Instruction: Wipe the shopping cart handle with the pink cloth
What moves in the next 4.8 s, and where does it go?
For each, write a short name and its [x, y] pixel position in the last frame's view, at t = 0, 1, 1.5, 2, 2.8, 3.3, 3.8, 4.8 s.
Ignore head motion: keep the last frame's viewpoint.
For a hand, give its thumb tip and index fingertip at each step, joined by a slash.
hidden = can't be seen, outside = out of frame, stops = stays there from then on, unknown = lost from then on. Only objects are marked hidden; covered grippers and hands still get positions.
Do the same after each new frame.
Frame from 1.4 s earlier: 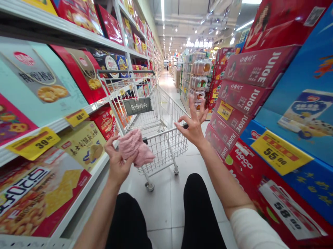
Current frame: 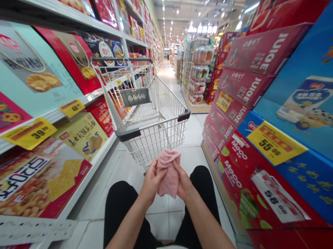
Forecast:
metal shopping cart: [146, 111] [140, 111] [136, 110] [132, 115] [135, 111] stops
pink cloth: [169, 172] [172, 120] [173, 104] [174, 119] [179, 126] [175, 134] [159, 138] [177, 139]
left hand: [169, 169]/[167, 159] [155, 127]/[145, 133] [149, 129]/[140, 136] [142, 133]/[132, 139] [141, 131]/[131, 138] [141, 131]/[131, 137] [142, 131]/[132, 136] [144, 130]/[133, 135]

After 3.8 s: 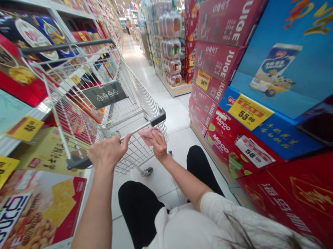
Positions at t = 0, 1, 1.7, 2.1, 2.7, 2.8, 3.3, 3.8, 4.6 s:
metal shopping cart: [112, 114] [114, 114] [116, 114] [116, 114] [116, 115] [115, 115] [118, 113] stops
pink cloth: [149, 135] [167, 130] [158, 140] [169, 135] [169, 140] [161, 146] [159, 145] [165, 131] [146, 145]
left hand: [129, 135]/[120, 143] [131, 134]/[121, 141] [132, 133]/[122, 141] [132, 132]/[121, 140] [133, 132]/[123, 140] [133, 132]/[123, 139] [136, 130]/[126, 137] [140, 125]/[131, 133] [122, 133]/[118, 145]
right hand: [155, 141]/[148, 138] [169, 140]/[166, 130] [157, 145]/[154, 142] [168, 139]/[167, 138] [166, 145]/[166, 144] [159, 150]/[159, 150] [157, 150]/[161, 142] [163, 138]/[168, 127] [145, 151]/[146, 139]

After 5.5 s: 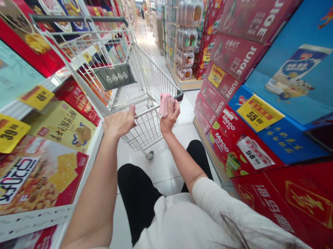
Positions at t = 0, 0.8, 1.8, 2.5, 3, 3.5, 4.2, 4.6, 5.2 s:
metal shopping cart: hidden [131, 92] [129, 94] [130, 91] [133, 91] [137, 91] stops
pink cloth: [165, 104] [144, 131] [141, 136] [145, 134] [161, 125] [167, 128] [156, 138] [157, 121] [165, 103]
right hand: [167, 111]/[168, 100] [142, 133]/[139, 129] [139, 143]/[134, 139] [144, 140]/[140, 138] [162, 128]/[157, 125] [164, 134]/[164, 127] [153, 143]/[154, 136] [153, 129]/[153, 120] [164, 106]/[157, 100]

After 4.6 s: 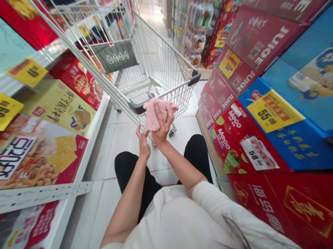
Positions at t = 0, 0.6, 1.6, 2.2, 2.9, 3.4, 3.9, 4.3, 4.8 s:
metal shopping cart: [138, 73] [138, 72] [131, 68] [124, 67] [120, 82] [122, 89] [122, 89] [123, 90] [132, 91]
pink cloth: [157, 112] [168, 92] [160, 93] [186, 91] [196, 91] [188, 95] [194, 93] [185, 111] [187, 109]
left hand: [139, 134]/[139, 126] [141, 108]/[138, 97] [138, 106]/[133, 102] [178, 93]/[174, 93] [180, 90]/[172, 93] [180, 93]/[179, 94] [181, 91]/[179, 93] [179, 103]/[180, 92] [180, 109]/[179, 97]
right hand: [152, 120]/[153, 110] [166, 96]/[159, 88] [161, 96]/[153, 89] [185, 91]/[181, 84] [195, 93]/[192, 87] [188, 101]/[184, 90] [189, 96]/[186, 87] [184, 113]/[181, 105] [183, 113]/[179, 107]

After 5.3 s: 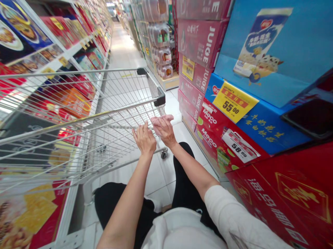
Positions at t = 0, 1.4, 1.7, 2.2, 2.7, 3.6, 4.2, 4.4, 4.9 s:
metal shopping cart: [86, 123] [94, 120] [97, 120] [99, 119] [103, 117] [102, 118] [102, 117] [100, 118] [88, 123]
pink cloth: [161, 121] [162, 125] [168, 114] [160, 123] [160, 121] [164, 127] [170, 132] [157, 139] [161, 136]
left hand: [149, 129]/[147, 121] [149, 135]/[149, 125] [151, 135]/[149, 125] [148, 135]/[149, 125] [150, 136]/[149, 125] [150, 134]/[149, 126] [151, 135]/[150, 126] [152, 136]/[149, 126] [147, 138]/[146, 129]
right hand: [159, 127]/[153, 123] [161, 130]/[155, 123] [167, 124]/[164, 114] [155, 132]/[153, 126] [158, 131]/[153, 126] [163, 136]/[158, 130] [169, 141]/[166, 132] [160, 143]/[155, 139] [163, 143]/[157, 136]

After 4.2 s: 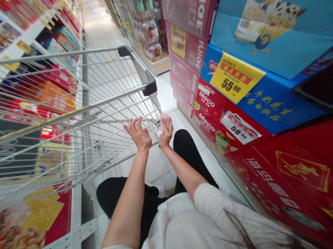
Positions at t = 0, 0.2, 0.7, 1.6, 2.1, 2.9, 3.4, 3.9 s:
metal shopping cart: [79, 113] [76, 114] [62, 121] [35, 134] [33, 134] [35, 135] [38, 135] [37, 137]
pink cloth: [165, 122] [152, 130] [156, 126] [110, 100] [126, 122] [126, 105] [118, 113] [132, 112]
left hand: [144, 128]/[141, 117] [144, 128]/[140, 117] [140, 131]/[137, 121] [98, 130]/[95, 121] [94, 131]/[96, 121] [102, 134]/[97, 122] [103, 134]/[97, 123] [107, 137]/[97, 122]
right hand: [165, 130]/[161, 122] [156, 134]/[150, 130] [159, 134]/[152, 128] [112, 115]/[99, 109] [128, 130]/[117, 129] [131, 122]/[124, 120] [124, 129]/[115, 128] [136, 126]/[128, 125]

